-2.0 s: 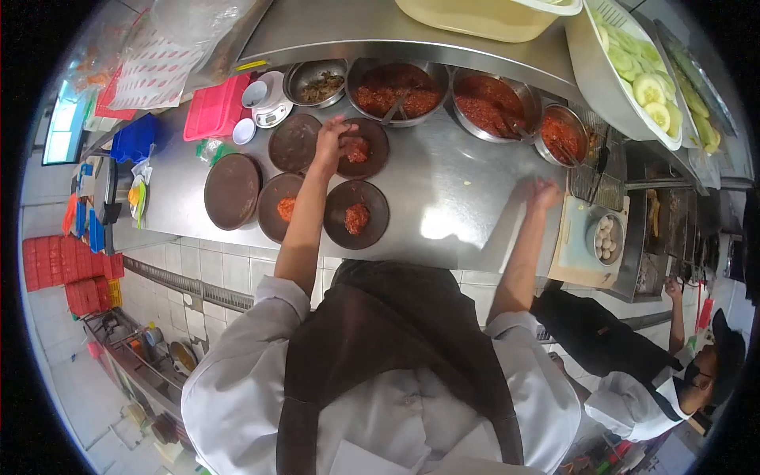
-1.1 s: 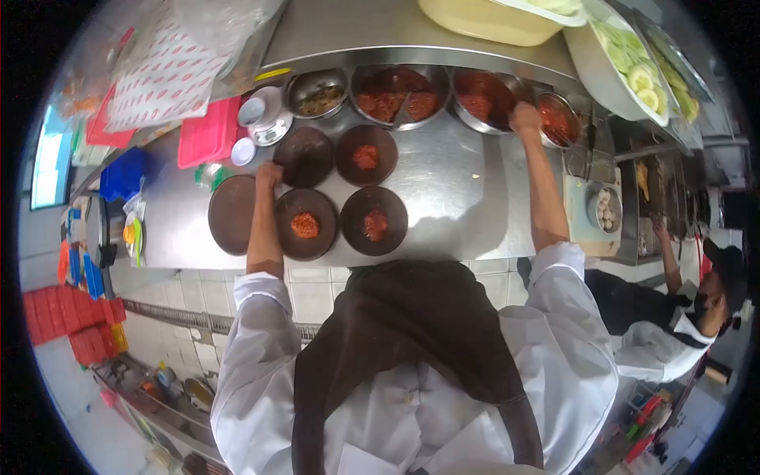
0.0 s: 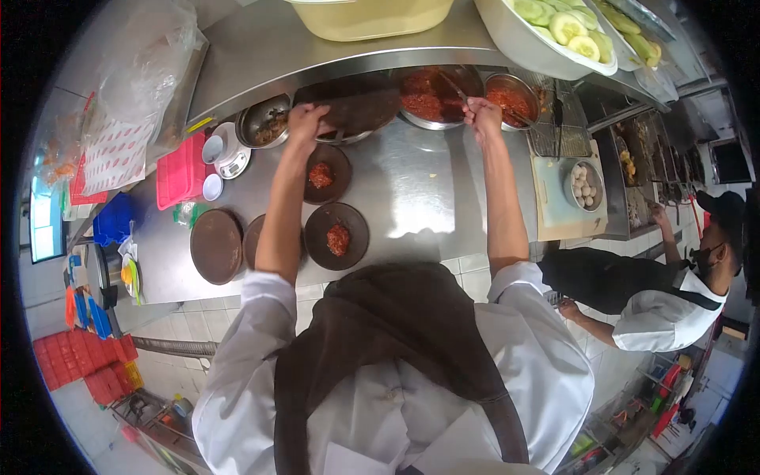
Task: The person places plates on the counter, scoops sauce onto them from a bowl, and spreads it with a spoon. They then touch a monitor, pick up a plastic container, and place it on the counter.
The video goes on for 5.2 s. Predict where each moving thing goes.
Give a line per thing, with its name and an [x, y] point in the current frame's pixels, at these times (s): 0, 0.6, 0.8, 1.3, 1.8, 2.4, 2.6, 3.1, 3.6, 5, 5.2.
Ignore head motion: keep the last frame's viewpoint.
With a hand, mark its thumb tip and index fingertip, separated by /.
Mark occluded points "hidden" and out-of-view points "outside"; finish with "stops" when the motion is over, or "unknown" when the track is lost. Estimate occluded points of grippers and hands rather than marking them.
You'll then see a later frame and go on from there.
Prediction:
small dark brown plate: [348, 104] [407, 86] [387, 84] [381, 85] [379, 88] [250, 175] stops
large brown plate: [216, 246] [216, 246] [216, 246] [216, 246] [216, 246] [216, 246] [216, 246] [216, 246] [217, 244] [196, 266] [189, 262]
metal spoon: [454, 88] [472, 91] [466, 90] [457, 85] [451, 87] hidden hidden hidden hidden hidden [438, 110]
left hand: [326, 108]/[322, 107] [381, 87]/[375, 81] [364, 86]/[358, 76] [358, 82]/[352, 72] [353, 93]/[352, 90] [236, 206]/[234, 204] [236, 202]/[236, 200] [241, 195]/[238, 194] [202, 274]/[193, 276] [187, 300]/[184, 291] [169, 292]/[176, 282]
right hand: [470, 98]/[469, 100] [488, 111]/[483, 102] [472, 102]/[472, 99] [472, 98]/[467, 96] [469, 107]/[465, 99] [469, 127]/[470, 108] [475, 115]/[486, 108] [483, 68]/[483, 74] [427, 60]/[431, 63] [435, 132]/[445, 120] [454, 115]/[468, 112]

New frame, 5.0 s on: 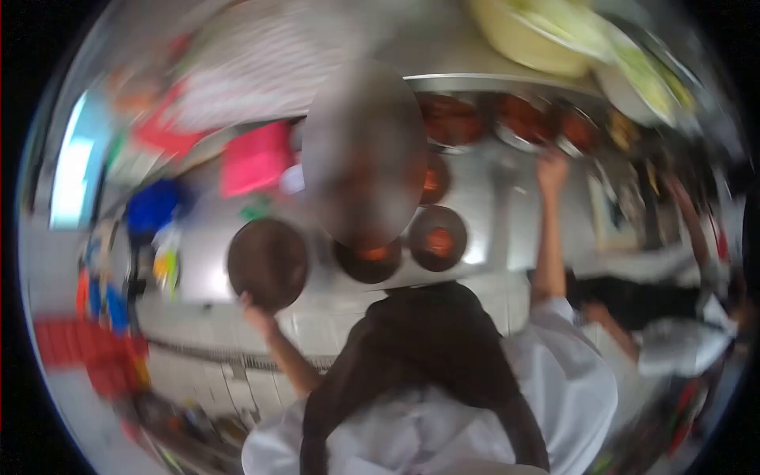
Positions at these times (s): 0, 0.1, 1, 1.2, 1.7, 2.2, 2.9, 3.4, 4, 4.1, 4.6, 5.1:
large brown plate: [267, 264] [273, 256] [460, 125] [463, 116] [518, 115] [485, 111] [460, 114] [506, 115] [498, 114] [494, 113] [400, 143] [286, 249]
metal spoon: hidden [544, 138] [528, 125] [531, 122] [546, 117] [575, 117] [532, 126] [559, 126] [541, 124] [542, 120] [549, 134] [542, 135]
left hand: [252, 300]/[248, 290] [245, 287]/[251, 277] [437, 103]/[435, 104] [444, 84]/[434, 79] [486, 87]/[483, 87] [463, 96]/[467, 96] [435, 102]/[435, 100] [478, 96]/[476, 98] [471, 101]/[473, 104] [467, 102]/[470, 105] [361, 164]/[369, 155] [263, 276]/[270, 268]
right hand: [543, 156]/[549, 147] [558, 144]/[566, 143] [540, 129]/[537, 130] [547, 135]/[543, 131] [566, 153]/[567, 141] [587, 137]/[584, 126] [549, 139]/[547, 136] [571, 145]/[572, 135] [574, 158]/[569, 140] [575, 153]/[571, 136] [562, 139]/[563, 138] [486, 190]/[487, 187]

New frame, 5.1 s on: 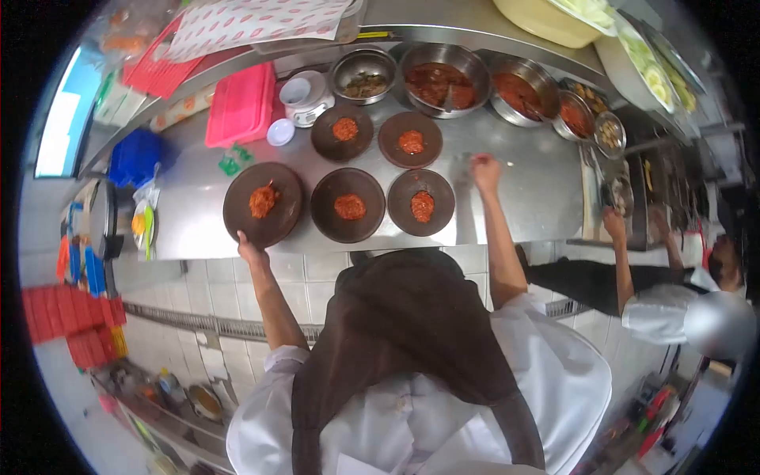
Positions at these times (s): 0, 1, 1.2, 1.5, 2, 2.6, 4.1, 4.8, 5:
metal spoon: [537, 110] [536, 110] [534, 109] [539, 110] [542, 114] [427, 219] [427, 206] [424, 215] [427, 218]
left hand: [238, 230]/[246, 223] [259, 270]/[257, 270] [260, 273]/[260, 274] [259, 264]/[259, 265] [302, 244]/[307, 245] [256, 363]/[287, 363] [216, 423]/[236, 440] [370, 252]/[379, 249] [390, 252]/[395, 243]
right hand: [474, 158]/[475, 156] [554, 108]/[559, 107] [550, 111]/[554, 109] [547, 96]/[553, 95] [555, 119]/[555, 119] [438, 231]/[438, 227] [435, 217]/[434, 213] [435, 235]/[440, 237] [442, 239]/[447, 240]

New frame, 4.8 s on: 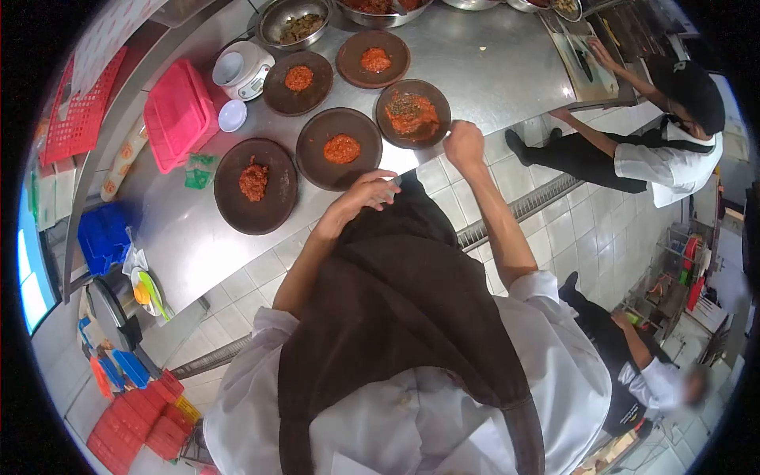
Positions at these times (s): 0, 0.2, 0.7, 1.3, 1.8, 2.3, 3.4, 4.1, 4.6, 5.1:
metal spoon: [425, 122] [429, 125] [431, 100] [424, 90] [415, 92] [425, 90] [426, 118] [438, 129] [446, 129] [429, 124]
left hand: [388, 183]/[394, 177] [409, 174]/[407, 164] [413, 150]/[412, 146] [415, 148]/[384, 142] [411, 147]/[382, 142] [411, 146]/[384, 141] [412, 149]/[407, 141] [416, 152]/[419, 140] [414, 151]/[418, 143] [422, 153]/[412, 141]
right hand: [446, 138]/[452, 138] [454, 140]/[459, 139] [463, 115]/[465, 111] [454, 81]/[449, 78] [441, 74]/[430, 72] [447, 84]/[439, 83] [446, 139]/[449, 137] [458, 134]/[461, 136] [469, 129]/[474, 128] [445, 126]/[439, 125]

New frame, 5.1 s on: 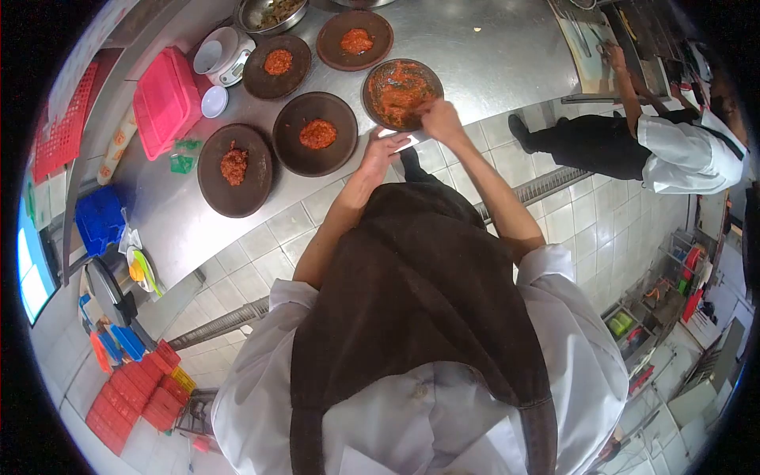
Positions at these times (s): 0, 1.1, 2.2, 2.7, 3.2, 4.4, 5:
left hand: [396, 140]/[389, 126] [380, 175]/[394, 164] unknown
right hand: [425, 111]/[419, 110] [431, 116]/[438, 112] [420, 103]/[431, 103] [423, 95]/[434, 93] [419, 91]/[436, 98] [422, 97]/[439, 104] [430, 98]/[444, 98]

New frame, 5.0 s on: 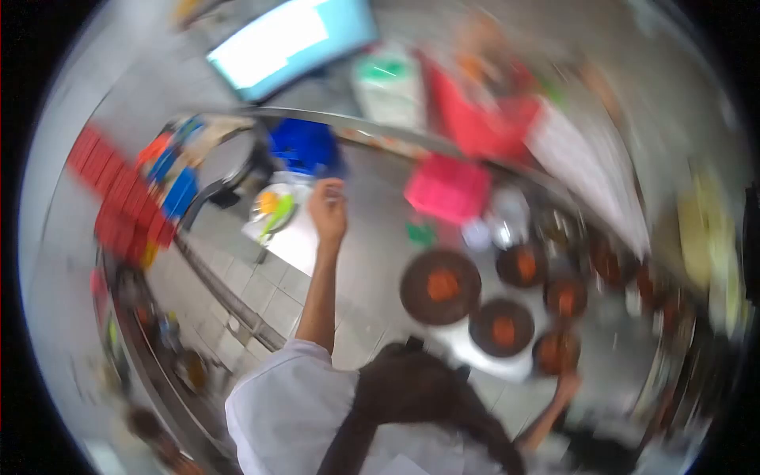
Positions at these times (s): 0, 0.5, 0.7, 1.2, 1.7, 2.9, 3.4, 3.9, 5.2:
metal spoon: hidden [558, 375] [557, 374] [564, 381] [563, 386] [571, 356] [580, 352] [560, 357] [573, 309]
left hand: [338, 196]/[339, 185] [492, 375]/[502, 371] [499, 391]/[509, 386] [517, 398]/[519, 388] [526, 395]/[537, 390] [532, 379]/[538, 378] [544, 379]/[546, 374] [545, 382]/[539, 360] [514, 375]/[517, 371]
right hand: [561, 367]/[565, 372] [567, 383]/[566, 387] [558, 385]/[559, 388] [573, 389]/[575, 390] [564, 394]/[572, 395] [586, 367]/[586, 364] [588, 365]/[587, 356] [567, 368]/[564, 363] [581, 316]/[580, 315]

